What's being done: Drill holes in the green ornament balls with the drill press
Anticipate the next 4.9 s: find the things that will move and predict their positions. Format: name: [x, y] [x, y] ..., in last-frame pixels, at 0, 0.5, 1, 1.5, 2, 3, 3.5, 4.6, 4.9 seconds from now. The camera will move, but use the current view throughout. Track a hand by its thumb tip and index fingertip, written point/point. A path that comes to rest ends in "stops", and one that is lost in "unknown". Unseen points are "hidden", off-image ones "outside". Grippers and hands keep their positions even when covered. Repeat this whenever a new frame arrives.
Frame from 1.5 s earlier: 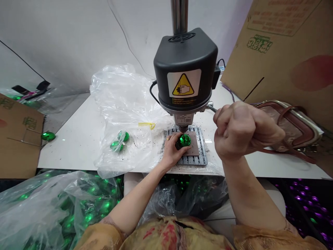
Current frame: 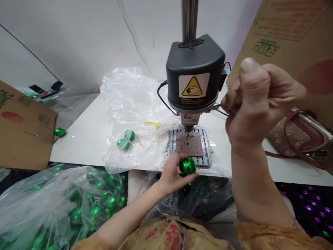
green ornament ball: [130, 135] [130, 135] [147, 136] [171, 136] [185, 138] [189, 140] [189, 140] hidden hidden
metal drill press lever: [220, 106] [215, 107] [216, 107] [217, 107] [220, 106] [220, 110] [219, 112] [217, 107] [216, 107]
left hand: [196, 174]/[188, 159] [146, 142]/[149, 141] [138, 133]/[138, 134] [170, 135]/[168, 128] [186, 141]/[181, 131] [192, 146]/[186, 135] [192, 146]/[187, 135] [185, 201]/[186, 188] [130, 148]/[134, 141]
right hand: [247, 61]/[241, 100] [250, 64]/[238, 102] [250, 69]/[239, 107] [250, 70]/[241, 108] [247, 69]/[246, 109] [237, 113]/[246, 136] [232, 124]/[242, 143] [250, 58]/[242, 97] [249, 59]/[237, 95]

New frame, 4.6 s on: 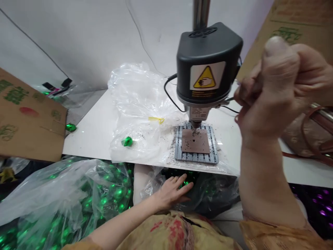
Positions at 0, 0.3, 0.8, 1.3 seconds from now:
green ornament ball: [127, 142] [126, 139] [124, 136] [139, 140]
left hand: [190, 196]/[191, 184] [136, 143]/[139, 137] [126, 142]/[128, 136] [136, 144]/[142, 136]
right hand: [275, 42]/[260, 88] [273, 44]/[254, 86] [275, 47]/[258, 92] [273, 50]/[260, 94]

